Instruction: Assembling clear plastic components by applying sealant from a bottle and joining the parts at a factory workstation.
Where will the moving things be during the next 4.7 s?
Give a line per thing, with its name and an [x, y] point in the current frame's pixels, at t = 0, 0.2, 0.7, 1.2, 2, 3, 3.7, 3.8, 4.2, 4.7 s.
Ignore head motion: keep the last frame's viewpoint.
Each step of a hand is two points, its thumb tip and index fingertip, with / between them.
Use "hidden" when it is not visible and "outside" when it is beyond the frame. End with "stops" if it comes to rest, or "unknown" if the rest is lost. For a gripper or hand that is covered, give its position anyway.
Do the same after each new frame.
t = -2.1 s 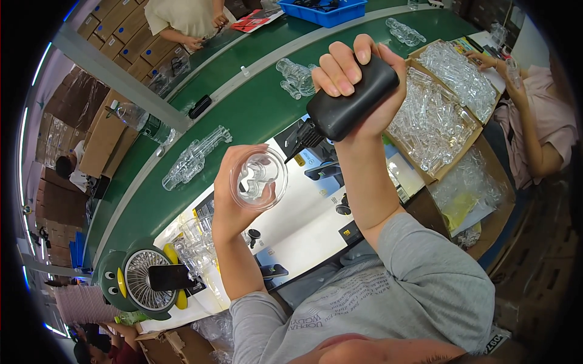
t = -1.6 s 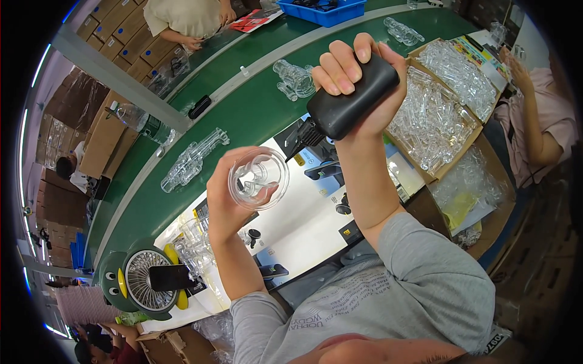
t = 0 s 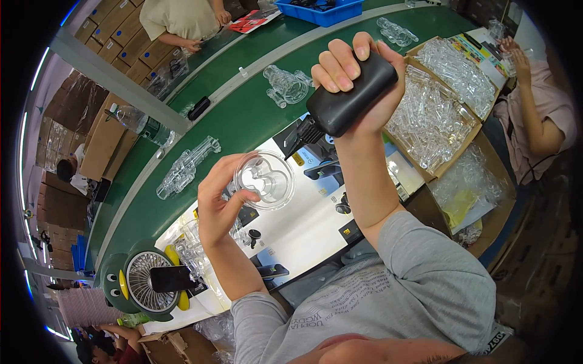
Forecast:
black sealant squeeze bottle: [350, 96] [348, 95] [351, 114] [300, 93] [247, 179] [231, 183] stops
clear plastic legs piece with round rim: [263, 181] [265, 183] [270, 182] [205, 171] [184, 181] [284, 87] [300, 84] [302, 81] [232, 89] [215, 147]
clear plastic figure body with arms: [286, 86] [286, 86] [286, 86] [286, 86] [286, 86] [286, 86] [247, 111] [250, 107] [55, 267] [140, 200]
left hand: [260, 196]/[251, 160] [264, 199]/[253, 160] [272, 202]/[256, 163] [212, 185]/[189, 164] [191, 191]/[165, 174] [189, 170]/[162, 148] [193, 173]/[168, 148] [196, 170]/[171, 145] [170, 152]/[173, 138] [121, 211]/[128, 188]
right hand: [383, 45]/[368, 60] [380, 44]/[366, 59] [397, 51]/[372, 76] [330, 40]/[293, 63] [255, 187]/[241, 190] [270, 87]/[268, 91] [289, 78]/[283, 81] [289, 77]/[282, 78] [232, 106]/[217, 97] [227, 175]/[214, 143]

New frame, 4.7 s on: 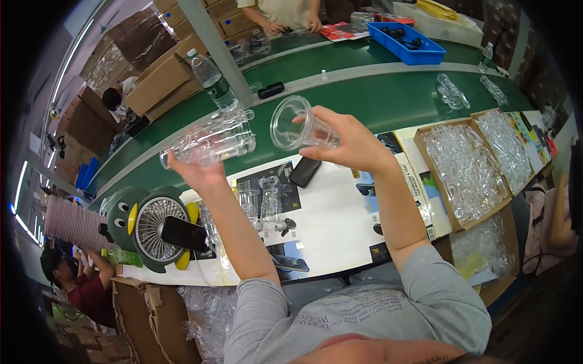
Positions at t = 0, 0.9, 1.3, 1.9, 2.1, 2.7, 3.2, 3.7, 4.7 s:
clear plastic legs piece with round rim: [305, 127] [290, 174] [290, 175] [288, 180] [278, 206] [283, 202] [281, 202] [306, 127] [363, 106]
clear plastic figure body with arms: [211, 140] [200, 186] [200, 187] [198, 203] [200, 236] [201, 233] [205, 233] [249, 127] [311, 112]
left hand: [170, 146]/[186, 129] [144, 228]/[142, 169] [143, 231]/[143, 170] [146, 253]/[133, 189] [151, 302]/[120, 230] [161, 303]/[124, 234] [168, 314]/[121, 252] [136, 215]/[116, 196] [130, 253]/[117, 247]
right hand: [307, 157]/[304, 123] [299, 193]/[286, 150] [297, 194]/[286, 153] [290, 192]/[276, 160] [283, 211]/[267, 187] [285, 206]/[270, 184] [290, 200]/[273, 183] [310, 142]/[307, 116] [329, 132]/[308, 119]

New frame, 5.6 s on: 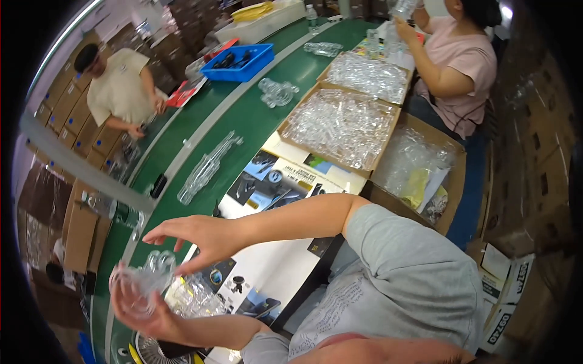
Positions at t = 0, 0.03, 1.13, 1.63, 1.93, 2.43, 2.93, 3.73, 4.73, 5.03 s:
black sealant squeeze bottle: hidden hidden [181, 224] [217, 151] [244, 139] [267, 149] [272, 152] [274, 152] [274, 147] [273, 146]
clear plastic legs piece with round rim: [143, 283] [138, 290] [136, 299] [172, 226] [195, 216] [204, 212] [205, 212] [206, 215] stops
left hand: [156, 285]/[110, 277] [148, 292]/[106, 285] [136, 299]/[99, 294] [190, 223]/[151, 204] [219, 221]/[184, 200] [226, 209]/[193, 194] [224, 207]/[188, 195] [225, 209]/[187, 197] stops
right hand: [182, 276]/[148, 241] [187, 265]/[158, 238] [195, 239]/[174, 217] [218, 108]/[198, 124] [257, 92]/[231, 109] [282, 99]/[254, 117] [286, 102]/[261, 125] [288, 98]/[263, 123] [287, 97]/[265, 118] [286, 95]/[265, 118]

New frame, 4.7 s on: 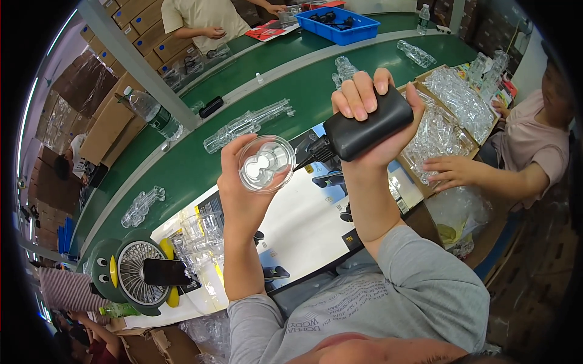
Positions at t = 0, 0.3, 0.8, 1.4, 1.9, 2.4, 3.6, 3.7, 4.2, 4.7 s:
clear plastic legs piece with round rim: [266, 165] [265, 166] [267, 172] [265, 175] [265, 175] [266, 171] [272, 191] [273, 193] [276, 200] [282, 207]
left hand: [289, 166]/[254, 135] [289, 168]/[254, 136] [289, 175]/[257, 140] [285, 190]/[264, 143] [280, 196]/[248, 154] [265, 187]/[256, 147] [260, 186]/[268, 161] [260, 189]/[270, 163] [264, 196]/[276, 171] [269, 204]/[284, 182]

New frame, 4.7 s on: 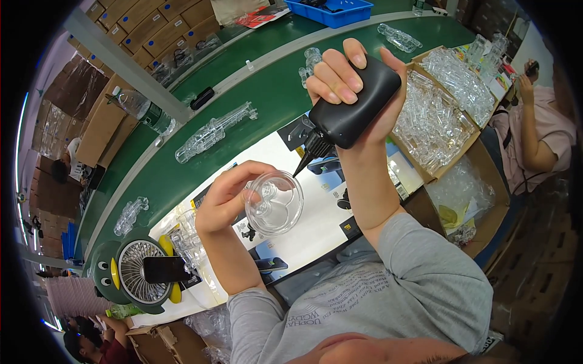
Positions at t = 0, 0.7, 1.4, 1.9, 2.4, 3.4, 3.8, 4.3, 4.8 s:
black sealant squeeze bottle: [353, 104] [350, 108] [347, 112] [347, 117] [317, 109] [257, 97] [241, 147] [237, 157] [231, 174]
clear plastic legs piece with round rim: [272, 200] [280, 208] [284, 213] [286, 215] [285, 216] [204, 205] [204, 207] [190, 165] [280, 97]
left hand: [259, 198]/[274, 173] [268, 199]/[286, 181] [281, 206]/[294, 189] [286, 204]/[293, 192] [287, 204]/[293, 193] [190, 208]/[196, 178] [190, 212]/[193, 182] [182, 165]/[167, 149] [189, 144]/[171, 129]

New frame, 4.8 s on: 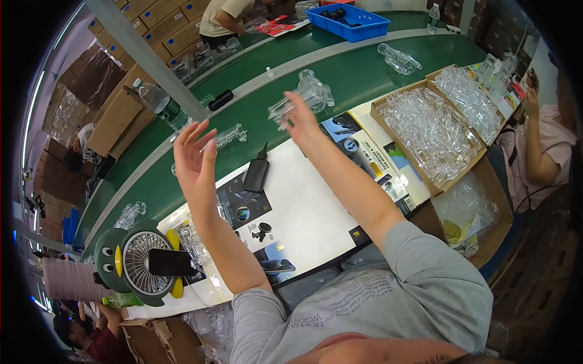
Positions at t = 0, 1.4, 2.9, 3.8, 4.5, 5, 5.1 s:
clear plastic legs piece with round rim: [299, 105] [245, 155] [265, 172] [240, 224] [211, 248] [225, 256] [219, 253]
clear plastic figure body with arms: [315, 91] [215, 125] [176, 186] [157, 261] [178, 309] [191, 311] [176, 309]
left hand: [213, 139]/[196, 123] [179, 140]/[196, 125] [127, 213]/[127, 170] [118, 310]/[98, 247] outside/[112, 337] outside/[119, 336] outside/[106, 317]
right hand: [287, 94]/[286, 97] [255, 171]/[234, 151] [263, 182]/[251, 165] [265, 244]/[231, 202] [239, 261]/[208, 246] [250, 260]/[218, 246] [246, 262]/[212, 240]

